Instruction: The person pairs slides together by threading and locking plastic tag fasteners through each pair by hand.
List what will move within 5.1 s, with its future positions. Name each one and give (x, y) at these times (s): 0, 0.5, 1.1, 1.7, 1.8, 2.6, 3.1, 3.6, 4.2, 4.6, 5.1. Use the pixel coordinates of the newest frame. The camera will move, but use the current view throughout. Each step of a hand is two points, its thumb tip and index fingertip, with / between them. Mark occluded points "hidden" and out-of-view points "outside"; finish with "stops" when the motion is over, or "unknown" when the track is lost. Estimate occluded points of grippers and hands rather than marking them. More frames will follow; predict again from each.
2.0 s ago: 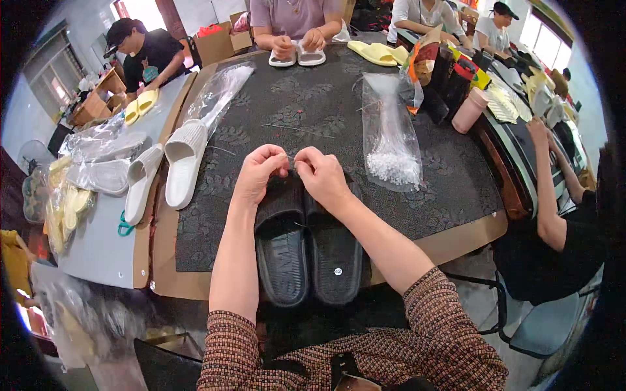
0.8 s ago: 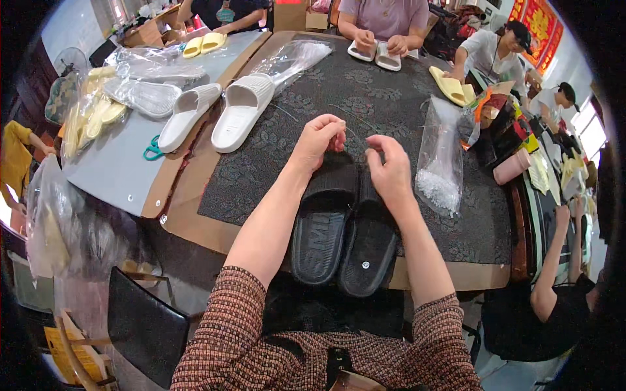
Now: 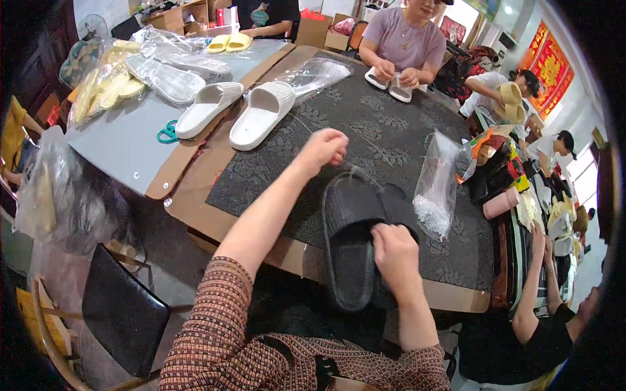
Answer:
pair of black slides: (368, 235) (475, 252) (536, 253) (536, 253) (536, 253) (536, 253) (536, 253) (536, 253) (536, 253) (536, 253) hidden
pair of white slides: (238, 112) (240, 112) (244, 115) (246, 112) (248, 113) (294, 150) (332, 225) (343, 236) (349, 235) (343, 233) (344, 231)
left hand: (347, 138)/(346, 139) (233, 102)/(215, 97) (250, 102)/(245, 93) (251, 97)/(245, 92) (250, 97)/(245, 93) (288, 127)/(285, 123) (337, 215)/(340, 209) (347, 217)/(343, 192) (333, 210)/(338, 187) (331, 218)/(341, 186) (332, 217)/(342, 187)
right hand: (379, 234)/(380, 233) (485, 253)/(486, 250) (453, 282)/(453, 278) (408, 281)/(411, 274) (402, 280)/(405, 273) (402, 276)/(404, 270) (380, 185)/(386, 172) (376, 161)/(373, 161) (365, 156)/(359, 155) (365, 149)/(359, 164) (355, 178)/(354, 172)

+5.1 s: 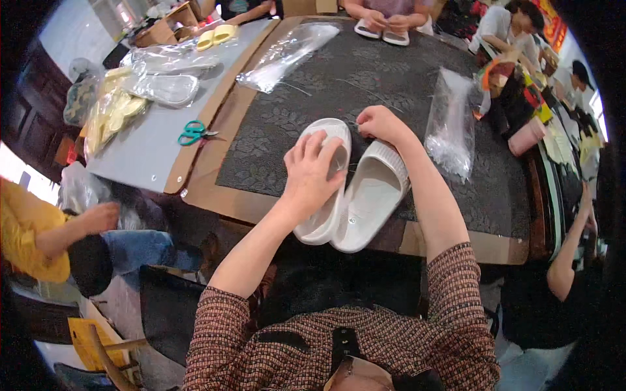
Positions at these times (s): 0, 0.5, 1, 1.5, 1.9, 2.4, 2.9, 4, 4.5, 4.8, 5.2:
clear plastic tag fastener: (356, 124) (355, 118) (369, 96) (363, 115) (357, 118) stops
left hand: (338, 174)/(338, 141) (346, 164)/(341, 128) (357, 167)/(356, 136) (361, 119)/(362, 118) (352, 118)/(351, 115) (353, 123)/(353, 121) (348, 113)/(351, 114) (346, 113)/(349, 115) (344, 118)/(348, 117) (345, 115)/(350, 113) (350, 114)/(353, 114)
right hand: (360, 131)/(359, 126) (362, 116)/(361, 117) (375, 103)/(374, 102) (370, 117)/(368, 114) (364, 123)/(364, 121) stops

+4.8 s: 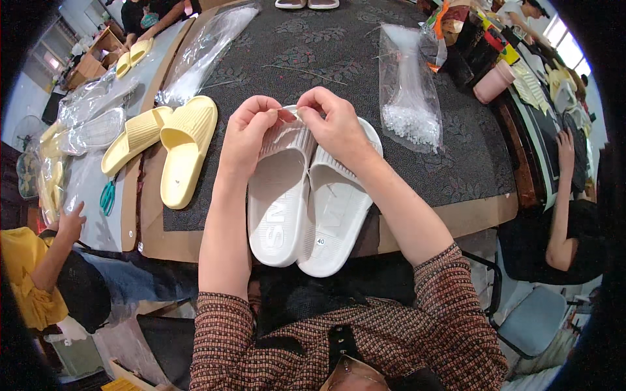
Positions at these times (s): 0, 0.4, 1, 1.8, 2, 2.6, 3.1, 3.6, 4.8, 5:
clear plastic tag fastener: (289, 109) (289, 112) (285, 108) (291, 108) (289, 109) (287, 115) (286, 117) (284, 110) (274, 110) (273, 106)
left hand: (274, 112)/(279, 107) (280, 108)/(283, 107) (264, 103)/(266, 101) (267, 104)/(265, 106) (269, 106)/(272, 101) (281, 109)/(284, 108) (280, 115)/(284, 115) (261, 102)/(265, 103) (244, 100)/(249, 102) (245, 102)/(248, 101)
right hand: (303, 110)/(303, 108) (300, 113)/(300, 111) (306, 112)/(306, 111) (301, 113)/(301, 112) (300, 114)/(301, 113) (298, 119)/(297, 116) (295, 121)/(294, 116) (305, 114)/(306, 112) (413, 86)/(387, 69) (484, 126)/(462, 104)

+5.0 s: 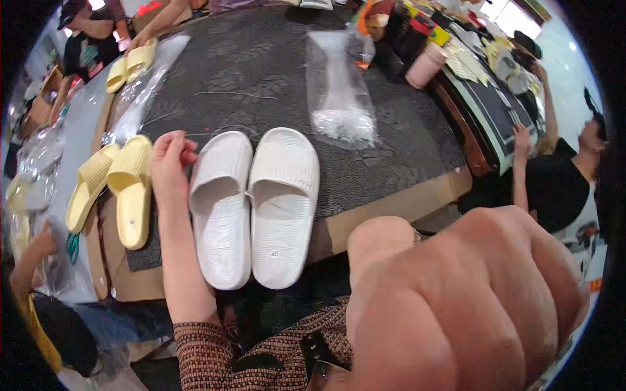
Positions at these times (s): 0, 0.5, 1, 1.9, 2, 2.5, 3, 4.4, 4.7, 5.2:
pair of white slides: (252, 207) (252, 207) (252, 207) (252, 207) (252, 207) (252, 207) (300, 202) (425, 144) stops
grey slide: hidden hidden hidden (99, 161) (99, 161) (99, 161) (99, 161) (99, 161) (106, 157) (95, 149)
grey slide: hidden hidden hidden (76, 172) (76, 172) (76, 172) (76, 172) (76, 172) (73, 197) (66, 197)
left hand: (181, 135)/(183, 133) (176, 137)/(178, 135) (177, 135)/(179, 133) (176, 137)/(179, 137) (183, 134)/(186, 133) (178, 131)/(181, 130) (186, 131)/(192, 131) (90, 151)/(77, 155) (97, 146)/(93, 147) (78, 137)/(79, 134)
right hand: (385, 110)/(356, 96) (437, 176)/(418, 156) (431, 232)/(416, 208) (295, 329)/(298, 298) (264, 346)/(273, 318) (261, 236)/(237, 209) (312, 193)/(314, 191) (320, 218)/(313, 208) (322, 220)/(314, 210) (318, 225)/(311, 215)

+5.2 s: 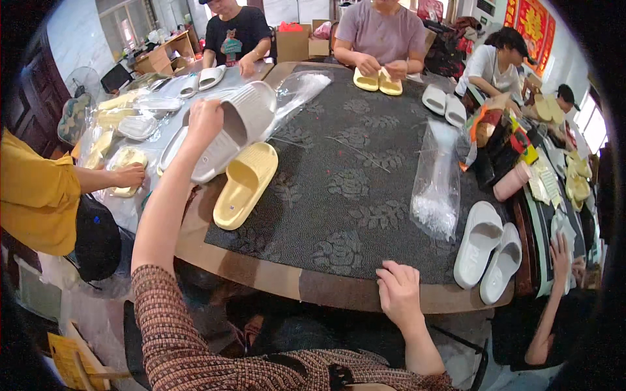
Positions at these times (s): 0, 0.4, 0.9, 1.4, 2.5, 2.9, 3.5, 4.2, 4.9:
grey slide: (235, 129) (342, 225) (352, 274) (379, 267) (373, 268) stops
grey slide: (178, 145) (302, 182) (335, 230) (332, 245) (382, 242) stops
clear plastic tag fastener: hidden hidden hidden hidden (372, 180) (380, 177) (378, 187) stops
left hand: (219, 108)/(219, 107) (297, 207)/(310, 187) (332, 247)/(337, 232) (344, 194)/(343, 184) (362, 179)/(359, 182) (376, 178)/(382, 171) (373, 186)/(374, 182) stops
right hand: (383, 283)/(383, 272) (401, 259)/(404, 245) (378, 222)/(374, 213) (379, 196)/(378, 194) (385, 195)/(384, 190) (387, 189)/(386, 183) (385, 191)/(384, 190) stops

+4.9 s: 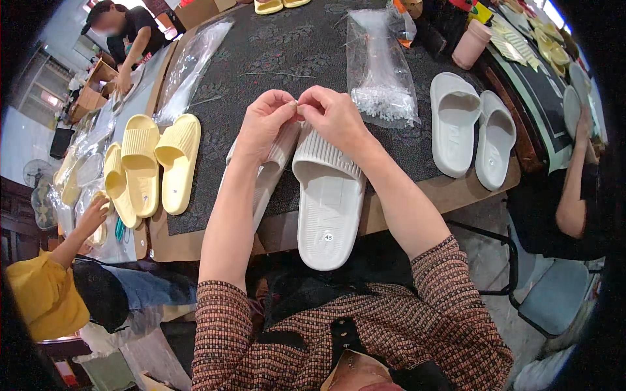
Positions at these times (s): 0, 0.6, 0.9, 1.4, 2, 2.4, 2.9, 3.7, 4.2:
clear plastic tag fastener: (296, 104) (287, 97) (289, 94) (288, 93) (297, 102) (273, 95) (288, 100) (296, 100) (296, 101)
left hand: (293, 103)/(294, 101) (251, 91)/(252, 91) (252, 91)/(253, 91) (256, 91)/(260, 88) (298, 108)/(299, 108) (282, 101)/(286, 102) (288, 102)/(291, 102) (285, 100)/(287, 98) (281, 98)/(283, 97)
right hand: (303, 108)/(305, 105) (313, 106)/(314, 106) stops

